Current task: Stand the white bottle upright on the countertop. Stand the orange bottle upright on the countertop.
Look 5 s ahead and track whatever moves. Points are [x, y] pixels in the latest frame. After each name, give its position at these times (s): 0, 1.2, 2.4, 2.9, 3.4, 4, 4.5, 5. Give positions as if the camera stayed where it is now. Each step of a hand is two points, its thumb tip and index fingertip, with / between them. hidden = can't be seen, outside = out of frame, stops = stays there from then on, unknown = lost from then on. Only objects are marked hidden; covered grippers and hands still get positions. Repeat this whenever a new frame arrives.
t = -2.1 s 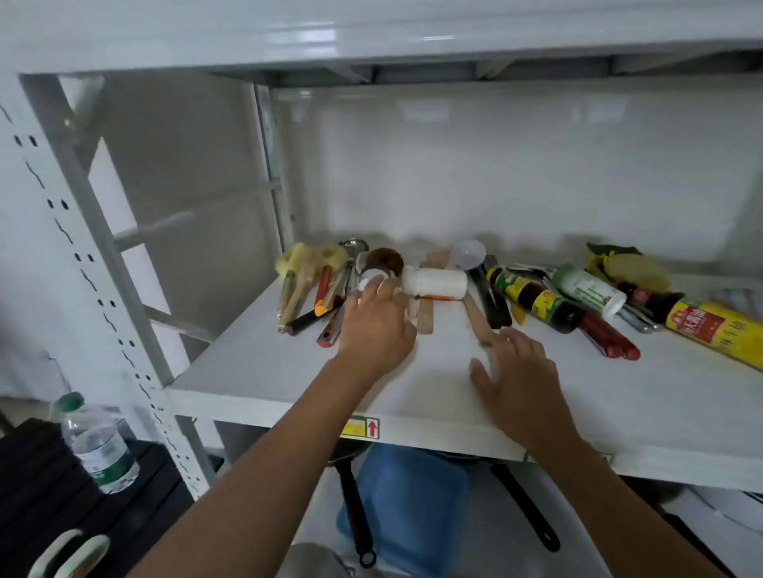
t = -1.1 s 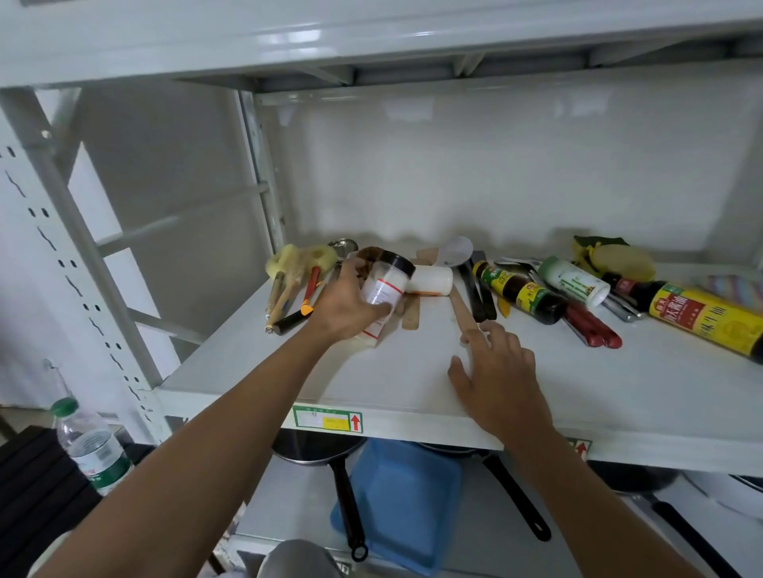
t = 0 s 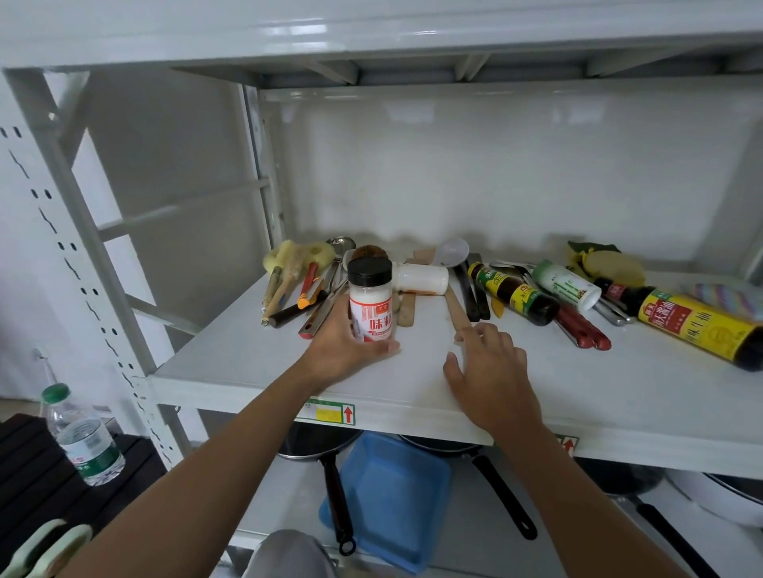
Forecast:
small white bottle with orange label: [420, 279] [420, 279] [420, 279] hidden hidden [422, 277] [432, 315] [427, 310]
right hand: [454, 352]/[460, 338] [457, 352]/[464, 342] [442, 351]/[440, 319] [413, 292]/[413, 262] [404, 275]/[409, 264] [421, 292]/[419, 259] [420, 332]/[430, 295] [406, 336]/[436, 287]

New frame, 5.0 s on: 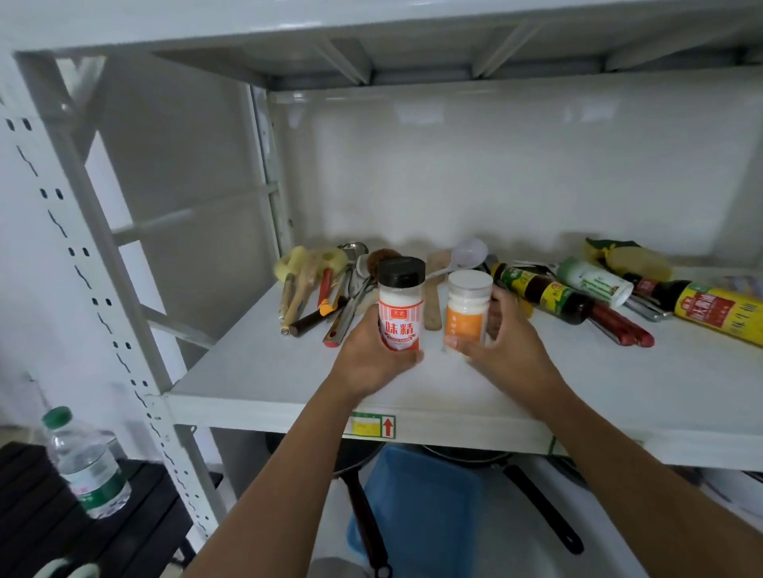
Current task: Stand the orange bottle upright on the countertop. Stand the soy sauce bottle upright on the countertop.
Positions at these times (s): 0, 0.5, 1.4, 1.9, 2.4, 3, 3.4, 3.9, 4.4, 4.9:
right hand: [445, 340]/[474, 287] [459, 351]/[490, 283] [457, 357]/[487, 290] [456, 357]/[486, 289] [457, 358]/[486, 293] [457, 355]/[484, 292] [456, 357]/[482, 293] [462, 365]/[479, 297] [551, 307]/[558, 283] [542, 297]/[551, 283]

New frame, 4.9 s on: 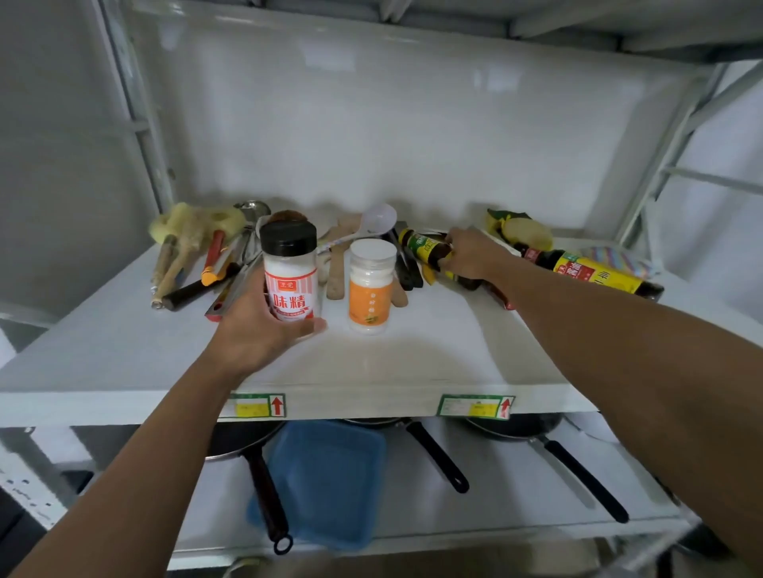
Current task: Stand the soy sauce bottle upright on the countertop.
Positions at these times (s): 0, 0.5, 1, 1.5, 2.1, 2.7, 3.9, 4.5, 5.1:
small dark sauce bottle with yellow cap: [439, 255] [435, 247] [452, 262] [457, 268] [452, 268] stops
right hand: [442, 264]/[452, 250] [432, 263]/[451, 247] [436, 280]/[456, 267] [425, 301]/[452, 277] [423, 329]/[442, 287] [424, 331]/[440, 288] [422, 331]/[440, 287] stops

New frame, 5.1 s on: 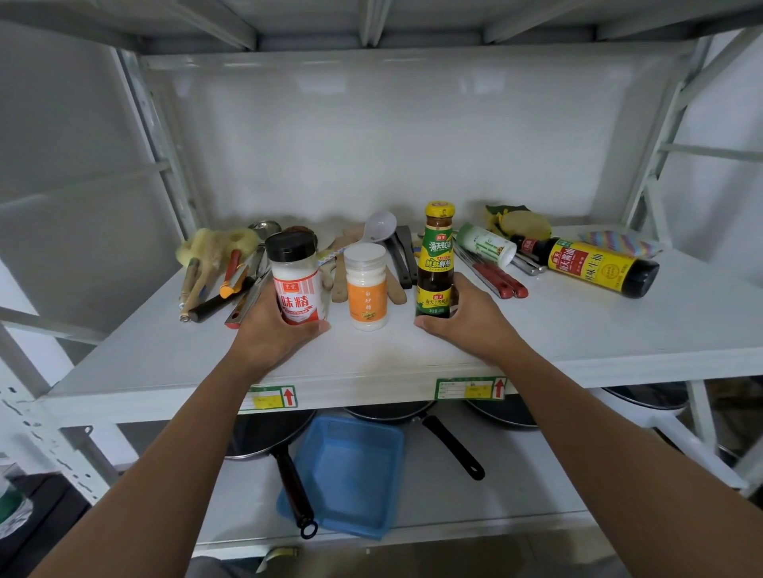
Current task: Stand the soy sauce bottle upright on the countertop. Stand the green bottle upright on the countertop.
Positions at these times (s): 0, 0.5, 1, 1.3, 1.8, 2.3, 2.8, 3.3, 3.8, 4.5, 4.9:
green and white shaker bottle: [486, 244] [486, 244] [479, 239] [472, 237] [475, 234] [498, 280] [509, 290] [500, 287] stops
left hand: [330, 322]/[301, 276] [329, 324]/[302, 278] [330, 326]/[306, 280] [332, 325]/[311, 286] [331, 326]/[306, 283] [328, 327]/[278, 276] [421, 342]/[421, 350] [469, 337]/[452, 354] [478, 335]/[461, 344] [470, 336]/[456, 344] [468, 336]/[455, 345]
right hand: [415, 318]/[433, 279] [413, 319]/[439, 277] [485, 262]/[494, 241] [474, 247]/[489, 230] [488, 250]/[492, 220] [488, 291]/[508, 242] [487, 312]/[522, 264] [484, 327]/[496, 287] [480, 320]/[493, 289] [484, 318]/[500, 281] [485, 317]/[500, 283]

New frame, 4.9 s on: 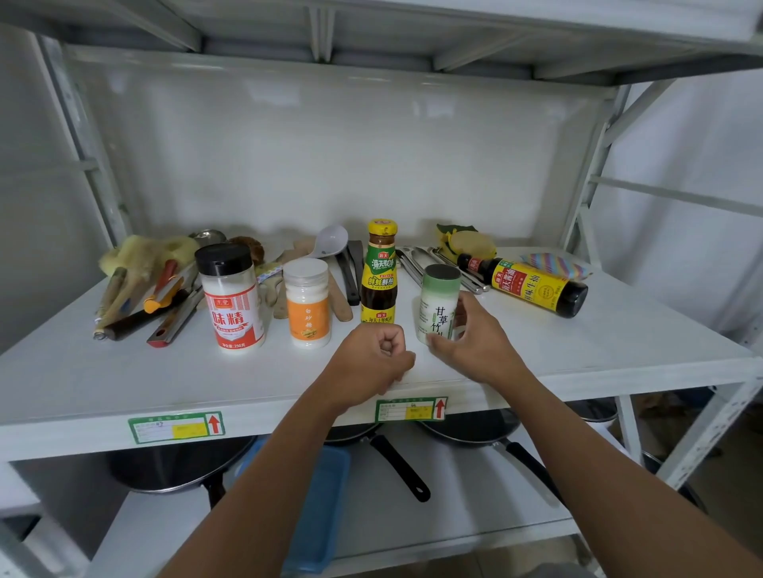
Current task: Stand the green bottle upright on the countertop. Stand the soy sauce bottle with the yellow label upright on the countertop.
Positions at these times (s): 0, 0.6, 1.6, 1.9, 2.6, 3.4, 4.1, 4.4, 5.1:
tall soy sauce bottle with yellow label: [523, 282] [523, 282] [516, 278] [514, 278] [528, 274] [523, 266] [514, 261] stops
right hand: [427, 336]/[443, 301] [429, 336]/[443, 302] [528, 296]/[541, 265] [514, 295]/[541, 267] [525, 294]/[564, 284] [497, 296]/[522, 282] [480, 329]/[508, 298] stops

